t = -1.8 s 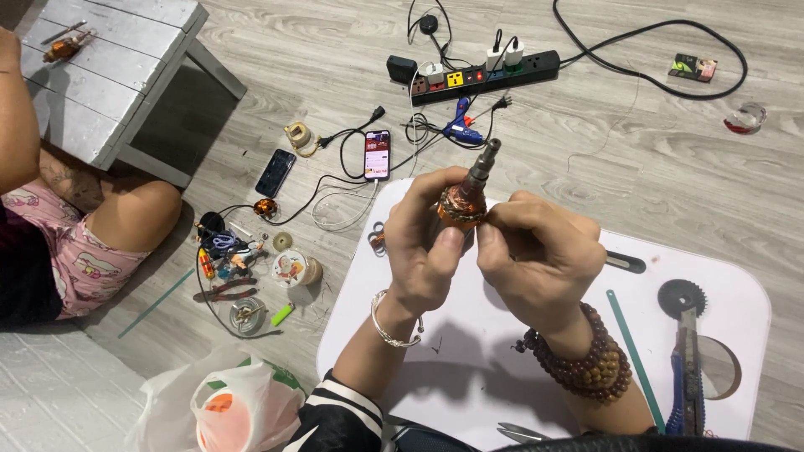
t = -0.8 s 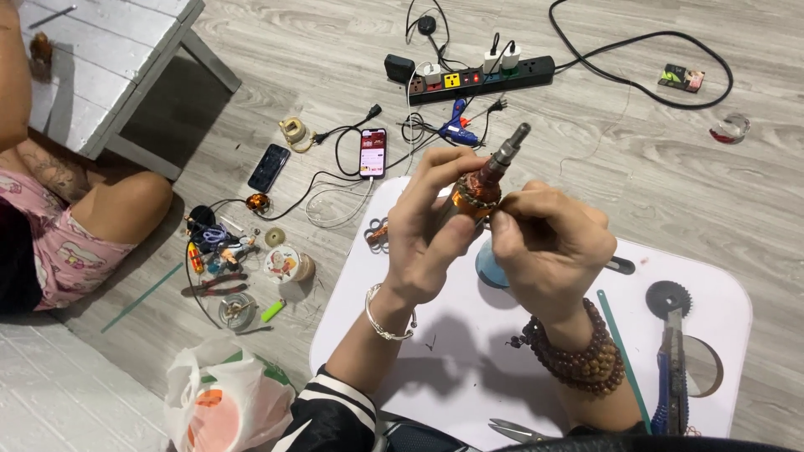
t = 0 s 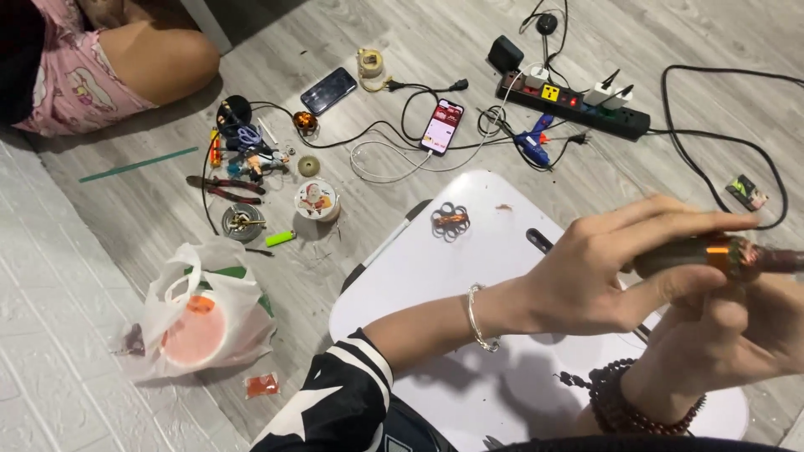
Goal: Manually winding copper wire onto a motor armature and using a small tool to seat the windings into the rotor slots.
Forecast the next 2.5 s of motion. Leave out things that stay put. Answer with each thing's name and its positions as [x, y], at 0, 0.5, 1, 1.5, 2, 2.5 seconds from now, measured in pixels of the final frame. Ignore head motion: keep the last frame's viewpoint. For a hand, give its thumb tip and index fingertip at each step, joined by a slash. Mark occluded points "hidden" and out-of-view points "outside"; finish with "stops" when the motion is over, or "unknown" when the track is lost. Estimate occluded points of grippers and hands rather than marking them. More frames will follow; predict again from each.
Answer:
copper-wound motor armature: [716, 256] [691, 255] [696, 242] [656, 242] [672, 249] [658, 251]
left hand: [707, 292]/[737, 224] [693, 278]/[726, 228] [682, 239]/[731, 209] [655, 268]/[679, 217] [686, 274]/[715, 229] [644, 278]/[679, 236]
right hand: [732, 285]/[738, 273] [704, 298]/[715, 267] [689, 276]/[697, 272] [673, 267]/[664, 270] [665, 277]/[668, 286] [664, 278]/[659, 292]

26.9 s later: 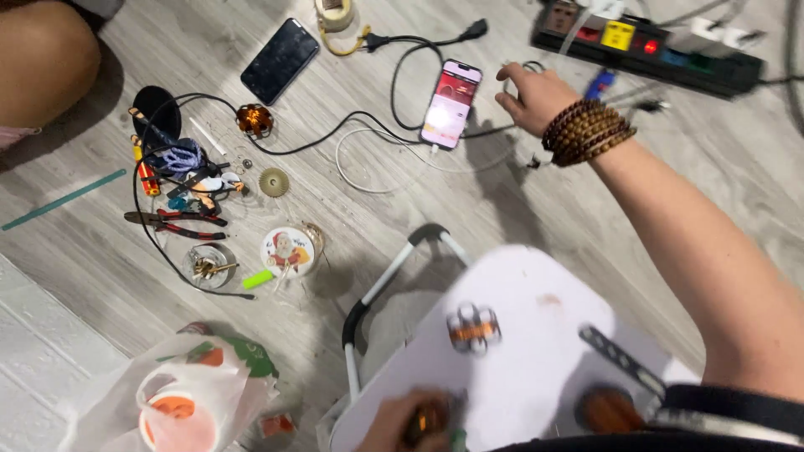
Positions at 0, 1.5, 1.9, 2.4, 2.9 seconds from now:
copper-wound motor armature: [427, 421] [506, 436] [518, 441] outside [506, 441]
left hand: [438, 425]/[443, 402] [495, 438]/[521, 401] outside/[527, 398] outside/[554, 429] [486, 449]/[518, 398]
right hand: [505, 95]/[505, 77] [515, 450]/[518, 450] outside outside outside

